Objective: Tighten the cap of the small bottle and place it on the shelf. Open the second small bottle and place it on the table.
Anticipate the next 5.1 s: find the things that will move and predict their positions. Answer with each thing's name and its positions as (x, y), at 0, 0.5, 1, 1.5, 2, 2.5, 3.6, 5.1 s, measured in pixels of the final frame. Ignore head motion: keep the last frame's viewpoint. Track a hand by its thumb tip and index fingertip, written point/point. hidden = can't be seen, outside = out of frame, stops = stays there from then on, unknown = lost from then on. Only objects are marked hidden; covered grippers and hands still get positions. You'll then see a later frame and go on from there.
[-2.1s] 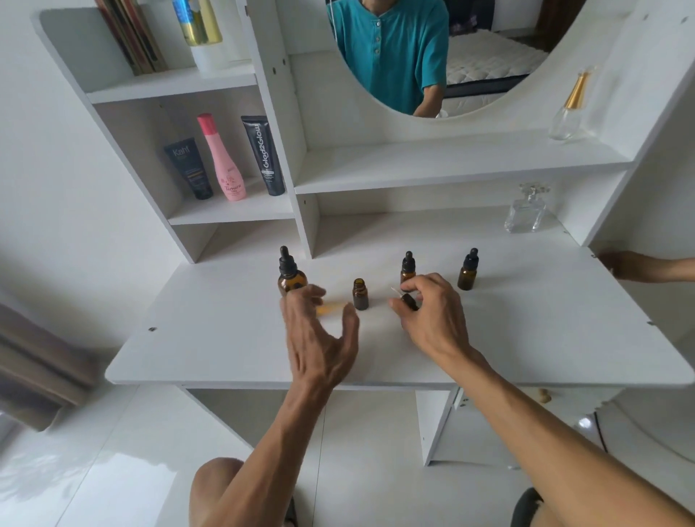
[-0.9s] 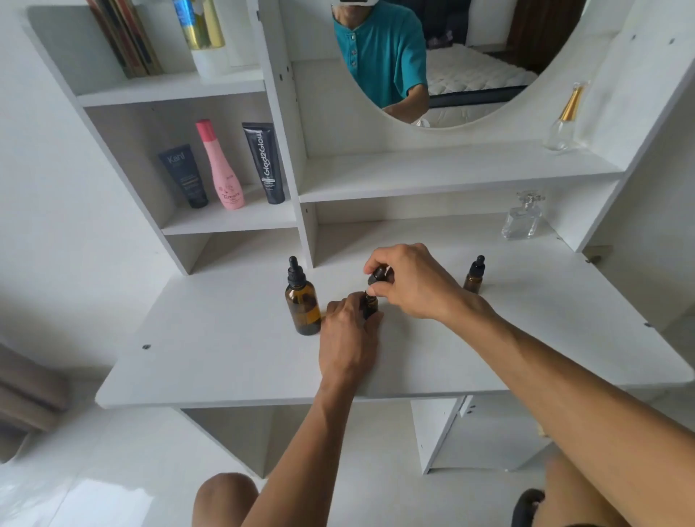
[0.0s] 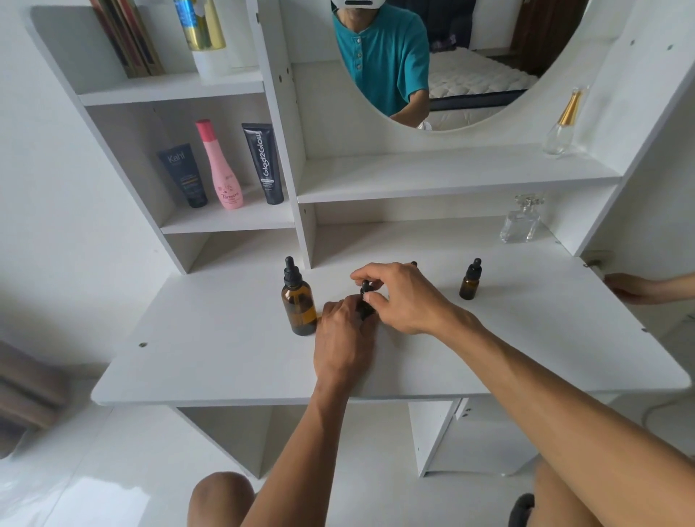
small amber glass bottle: (364, 309) (366, 309) (366, 309) (367, 309) (367, 310) (367, 310) (364, 181) (319, 171)
small black dropper cap: (367, 289) (369, 288) (370, 288) (371, 289) (370, 291) (370, 291) (366, 151) (316, 147)
left hand: (371, 312)/(365, 311) (375, 310)/(365, 310) (375, 310)/(366, 311) (376, 311)/(367, 313) (375, 312)/(367, 316) (375, 309)/(367, 313) (385, 291)/(369, 267) (385, 294)/(369, 271)
right hand: (369, 292)/(355, 277) (364, 294)/(361, 282) (366, 294)/(359, 280) (366, 297)/(361, 282) (364, 299)/(359, 282) (360, 300)/(363, 284) (357, 158)/(363, 147) (397, 238)/(400, 219)

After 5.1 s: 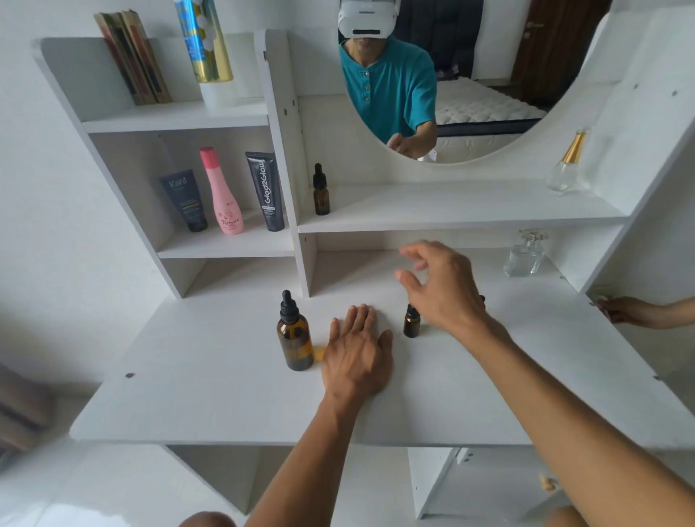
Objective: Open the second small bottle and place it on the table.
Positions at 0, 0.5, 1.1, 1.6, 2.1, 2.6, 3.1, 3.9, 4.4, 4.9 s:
small amber glass bottle: (412, 325) (410, 327) (371, 355) (363, 362) (365, 361) (367, 362) (363, 363) (363, 362) stops
small black dropper cap: (412, 310) (413, 306) (375, 332) (367, 341) (370, 341) (370, 340) (369, 339) (371, 331) (424, 329) (428, 339)
left hand: (384, 328)/(369, 303) (381, 332)/(371, 311) (375, 372)/(378, 343) (376, 363)/(371, 366) (377, 368)/(374, 375) (379, 366)/(374, 376) (376, 366)/(365, 379) (379, 363)/(366, 377) (382, 363)/(371, 362) (382, 364)/(371, 366)
right hand: (398, 274)/(402, 254) (410, 316)/(408, 298) (368, 343)/(368, 323) (356, 346)/(366, 336) (367, 345)/(366, 338) (369, 348)/(365, 333) (363, 348)/(360, 329) (366, 337)/(360, 321) (410, 331)/(415, 319) (416, 343)/(421, 324)

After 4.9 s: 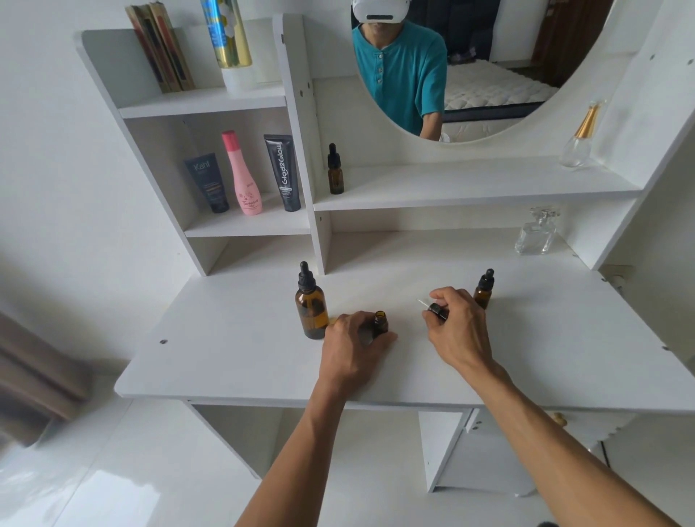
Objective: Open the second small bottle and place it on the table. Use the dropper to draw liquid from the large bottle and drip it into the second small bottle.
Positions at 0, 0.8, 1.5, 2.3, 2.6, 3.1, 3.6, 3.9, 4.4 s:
small black dropper cap: (438, 311) (433, 320) stops
large black-capped glass dropper: (306, 277) (306, 277) (306, 277) (303, 243) (301, 247) (307, 274) (307, 281) (304, 269) (309, 257)
left hand: (393, 332)/(383, 334) (402, 345)/(364, 313) (327, 307)/(284, 290) (329, 306)/(310, 287) stops
right hand: (426, 315)/(431, 296) (416, 323)/(435, 290) (295, 276)/(310, 253) (299, 229)/(296, 227) (296, 229)/(296, 235) (299, 256)/(304, 266) (298, 263)/(303, 272) (300, 251)/(303, 258) (304, 241)/(307, 245)

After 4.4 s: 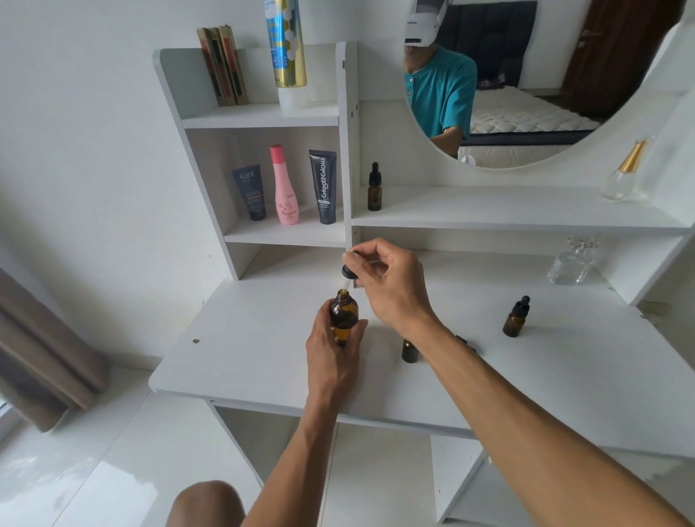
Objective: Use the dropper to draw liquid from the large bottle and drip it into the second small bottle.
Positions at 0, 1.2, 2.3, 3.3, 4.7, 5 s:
large black-capped glass dropper: (350, 271) (437, 272) (427, 291) (427, 289) (347, 251) (345, 257)
right hand: (347, 255)/(349, 259) (439, 252)/(436, 255) (424, 271)/(426, 282) (421, 267)/(428, 282) (340, 231)/(344, 235) (337, 237)/(342, 243)

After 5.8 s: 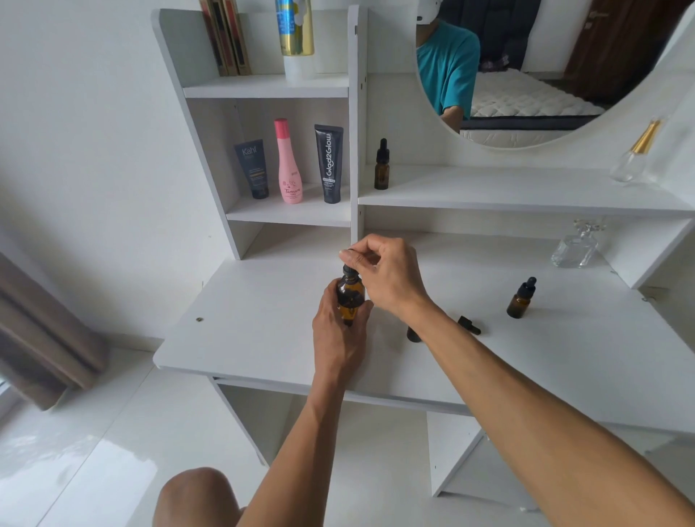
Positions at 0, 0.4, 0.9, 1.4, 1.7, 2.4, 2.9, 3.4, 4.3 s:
large black-capped glass dropper: (351, 269) (351, 270) (351, 254) (358, 229) (375, 211) (453, 252) (438, 267) (434, 270) (433, 272)
right hand: (342, 249)/(348, 259) (342, 250)/(348, 259) (344, 236)/(348, 242) (352, 209)/(356, 212) (372, 188)/(374, 192) (450, 230)/(452, 235) (436, 247)/(438, 253) (431, 249)/(432, 258) (429, 249)/(433, 262)

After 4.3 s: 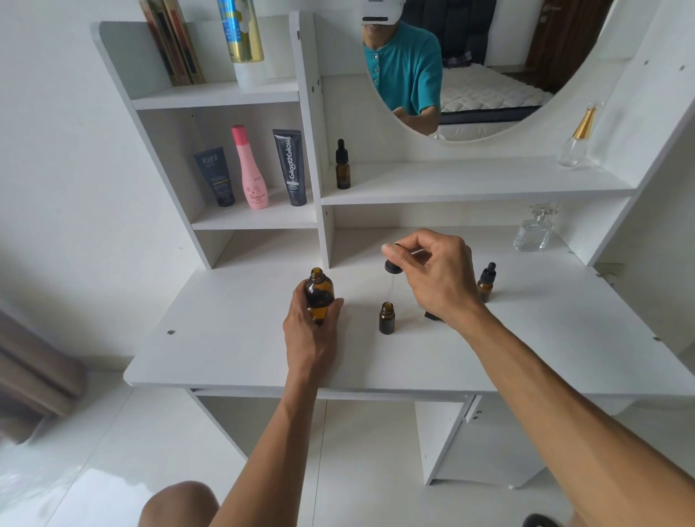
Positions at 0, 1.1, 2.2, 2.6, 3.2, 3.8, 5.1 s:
large black-capped glass dropper: (393, 265) (327, 208) (312, 246) (314, 261) (316, 272) (313, 259) (369, 216)
right hand: (387, 243)/(392, 255) (324, 184)/(321, 183) (306, 228)/(306, 238) (308, 243)/(308, 251) (311, 253)/(311, 259) (309, 242)/(309, 247) (367, 193)/(368, 196)

